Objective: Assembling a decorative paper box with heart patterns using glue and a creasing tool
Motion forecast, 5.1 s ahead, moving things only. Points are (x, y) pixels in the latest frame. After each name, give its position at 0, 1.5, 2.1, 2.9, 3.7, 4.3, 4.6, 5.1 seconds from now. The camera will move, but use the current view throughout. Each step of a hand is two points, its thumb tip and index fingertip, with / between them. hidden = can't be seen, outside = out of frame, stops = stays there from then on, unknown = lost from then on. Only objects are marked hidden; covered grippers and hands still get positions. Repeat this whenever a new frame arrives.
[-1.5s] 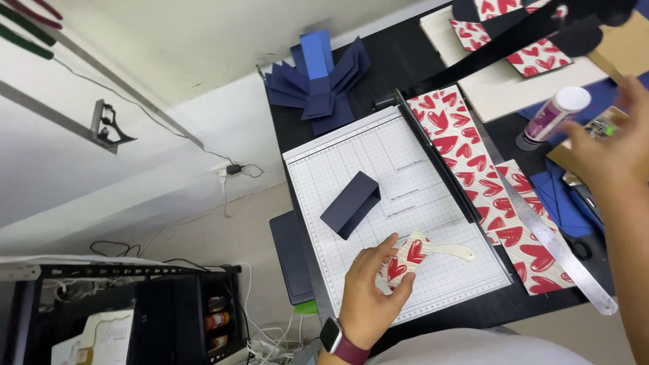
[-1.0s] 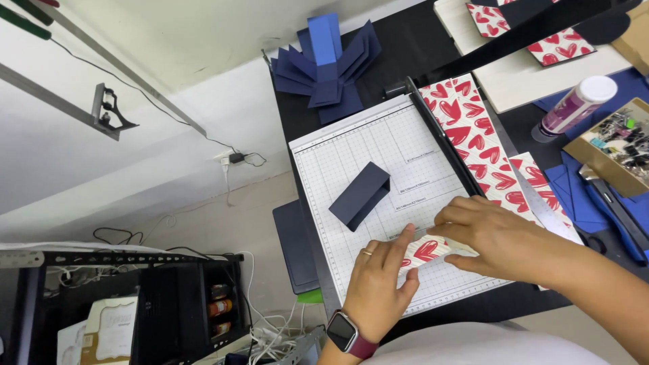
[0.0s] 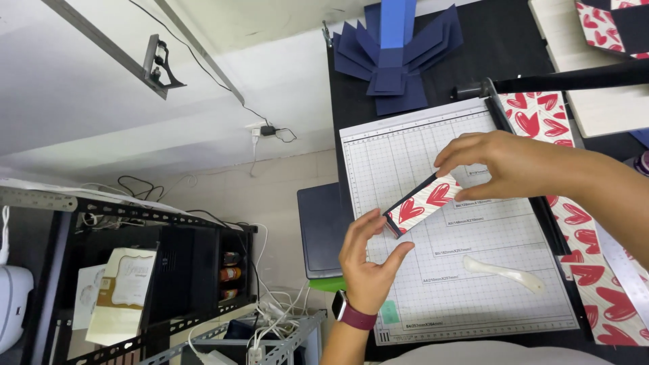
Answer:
small heart-patterned paper strip: (423, 204) (420, 201) (420, 200) (422, 202) (451, 220) (471, 230) (474, 231) (465, 220)
heart-patterned box lid: (414, 201) (421, 206) (421, 204) (423, 205) (432, 212) (452, 223) (458, 227) (459, 217)
left hand: (411, 243)/(385, 219) (408, 234)/(397, 221) (407, 234)/(397, 221) (408, 234)/(397, 222) (438, 254)/(419, 249) (451, 266)/(447, 256) (454, 267)/(447, 259) (451, 257)/(441, 244)
right hand: (459, 202)/(437, 180) (457, 202)/(434, 181) (458, 202)/(430, 172) (447, 186)/(437, 174) (491, 208)/(502, 196) (442, 249)/(435, 242) (443, 233)/(440, 232) (434, 237)/(431, 234)

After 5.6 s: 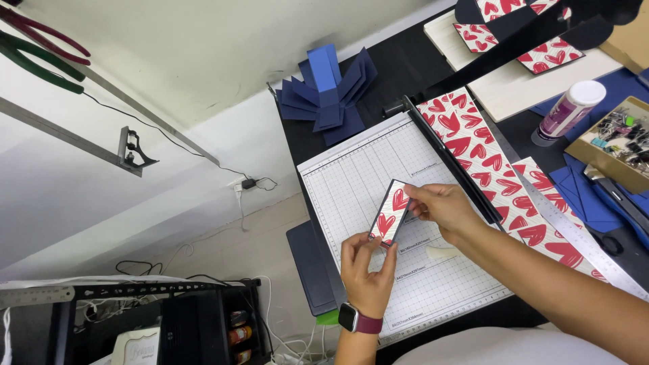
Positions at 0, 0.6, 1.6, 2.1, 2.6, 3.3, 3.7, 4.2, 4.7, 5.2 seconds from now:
small heart-patterned paper strip: (391, 213) (390, 212) (404, 205) (404, 208) (401, 210) (402, 211) (404, 217) (411, 225) stops
heart-patterned box lid: (391, 213) (391, 216) (407, 208) (404, 211) (402, 212) (403, 213) (404, 218) (408, 223) stops
white creasing tool: (444, 252) (452, 255) (385, 232) (406, 217) (420, 215) (407, 233) (452, 188) (455, 195) stops
left hand: (393, 244)/(381, 239) (407, 245)/(361, 221) (389, 231)/(380, 222) (386, 229)/(384, 221) (386, 227)/(382, 222) (386, 230)/(382, 222) (387, 230)/(381, 226) (401, 227)/(387, 229) stops
right hand: (405, 188)/(407, 200) (469, 256)/(467, 251) (400, 242)/(389, 228) (418, 232)/(411, 220) (434, 231)/(428, 214) (431, 245)/(415, 243) (457, 206)/(448, 189) (435, 207)/(434, 215) stops

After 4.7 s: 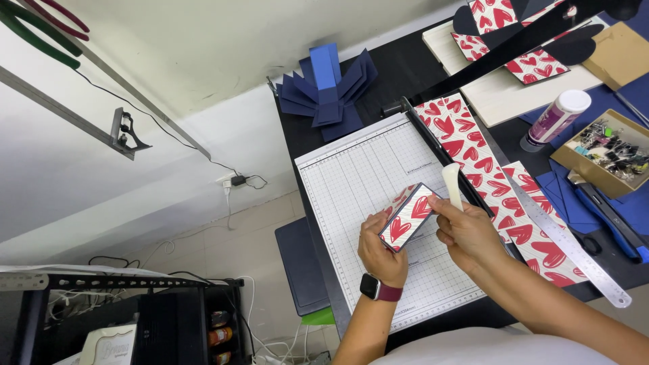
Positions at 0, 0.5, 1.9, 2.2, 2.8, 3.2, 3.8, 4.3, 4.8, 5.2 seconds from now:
small heart-patterned paper strip: (410, 217) (408, 217) (392, 206) (392, 207) (397, 204) (395, 203) (398, 206) hidden hidden hidden
heart-patterned box lid: (407, 215) (406, 215) (393, 208) (393, 209) (398, 206) (396, 206) (399, 208) (387, 217) (390, 227) (402, 224)
white creasing tool: (452, 188) (452, 188) (399, 205) (411, 195) (427, 187) (400, 216) (377, 249) (419, 194) (429, 197) (393, 240)
left hand: (399, 221)/(385, 221) (396, 221)/(386, 220) (379, 225)/(371, 219) (380, 226)/(372, 220) (381, 228)/(374, 219) (380, 227)/(372, 219) (386, 235)/(375, 221) (373, 227)/(377, 203) (378, 238)/(364, 221) (382, 251)/(379, 241)
right hand: (431, 202)/(434, 208) (428, 199)/(433, 208) (411, 226)/(400, 218) (423, 215)/(412, 205) (442, 211)/(433, 197) (422, 227)/(407, 208) (404, 260)/(379, 243) (432, 209)/(418, 188) (444, 216)/(434, 192) (413, 262)/(393, 235)

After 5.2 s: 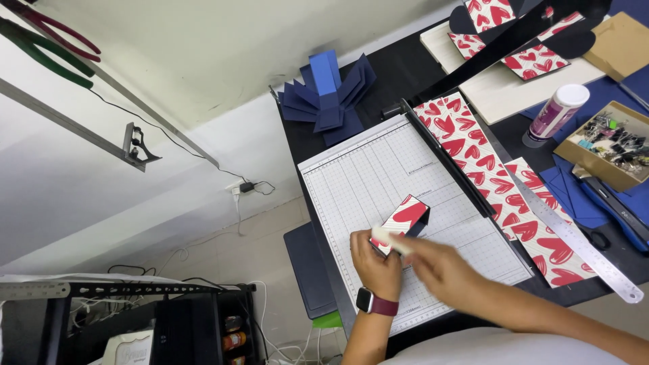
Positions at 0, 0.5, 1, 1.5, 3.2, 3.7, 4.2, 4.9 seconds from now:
heart-patterned box lid: (402, 224) (395, 238) (402, 258) (400, 261) hidden hidden (322, 220) (364, 300)
white creasing tool: (392, 240) (445, 235) (468, 228) (477, 239) stops
black folding box with heart flaps: (503, 38) (503, 38) (503, 38) (503, 38) (532, 12) outside outside (399, 279)
left hand: (384, 252)/(379, 242) (369, 247)/(379, 239) (405, 314)/(355, 242) (393, 296)/(351, 239) unknown
right hand: (413, 261)/(392, 236) (458, 243)/(446, 234) (488, 245)/(476, 223) (439, 283)/(422, 207) (466, 48)/(463, 40) outside outside (469, 315)/(432, 266)

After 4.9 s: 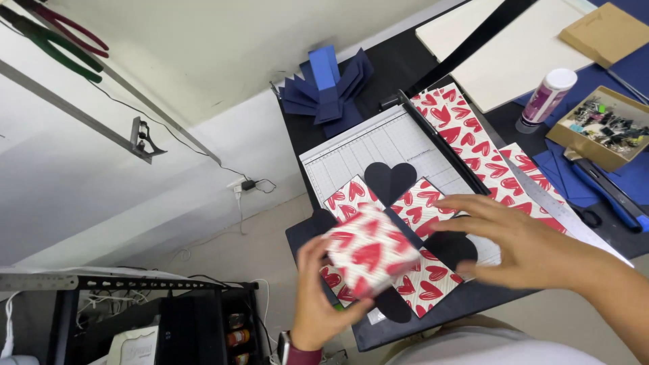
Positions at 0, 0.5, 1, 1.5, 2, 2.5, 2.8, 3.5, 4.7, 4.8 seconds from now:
heart-patterned box lid: (369, 251) (533, 210) (586, 195) (586, 194) (586, 194) (586, 194) (586, 194) (586, 194) (579, 194) (606, 182)
black folding box with heart flaps: (404, 238) (404, 238) (395, 234) (386, 240) (383, 225) (403, 220) (414, 219) (405, 222) (402, 225) (403, 228)
left hand: (369, 296)/(333, 239) (352, 262)/(343, 228) (373, 299)/(315, 248) (381, 272)/(323, 230) (343, 257)/(331, 235) (367, 257)/(371, 228) (406, 272)/(410, 229) (389, 239)/(391, 217) (361, 246)/(382, 227) (363, 251)/(380, 231)
right hand: (467, 275)/(432, 232) (541, 252)/(518, 188) (535, 225)/(535, 188) (471, 248)/(446, 235) (438, 208)/(461, 157) (437, 205)/(460, 155) (430, 207)/(441, 161) (425, 202)/(419, 180) (569, 225)/(590, 166) (591, 213)/(618, 148)

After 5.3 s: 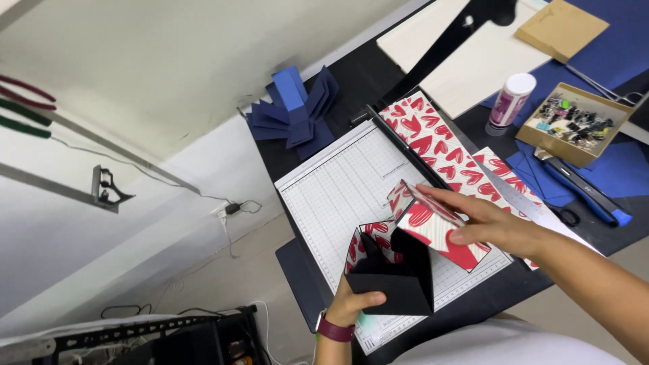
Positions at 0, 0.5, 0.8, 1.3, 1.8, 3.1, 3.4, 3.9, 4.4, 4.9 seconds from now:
heart-patterned box lid: (438, 225) (399, 232) (391, 240) (392, 236) (389, 239) (380, 241) (379, 243) (374, 235) (377, 226) (374, 221)
black folding box with heart flaps: (390, 274) (384, 276) (389, 282) (381, 277) (387, 279) (398, 277) (370, 269) (358, 262) (392, 256) (400, 240)
left hand: (385, 296)/(378, 257) (386, 285)/(355, 228) (395, 292)/(361, 230) (394, 295)/(346, 224) (391, 291)/(349, 221) (402, 286)/(342, 215) (400, 283)/(332, 216) (374, 250)/(349, 214) (379, 274)/(342, 220) (379, 260)/(361, 231)
right hand: (451, 234)/(419, 188) (417, 264)/(386, 194) (418, 273)/(376, 204) (426, 278)/(376, 197) (422, 258)/(371, 207) (413, 277)/(367, 206) (414, 276)/(365, 214) (397, 272)/(358, 206) (413, 265)/(391, 184) (387, 269)/(410, 201)

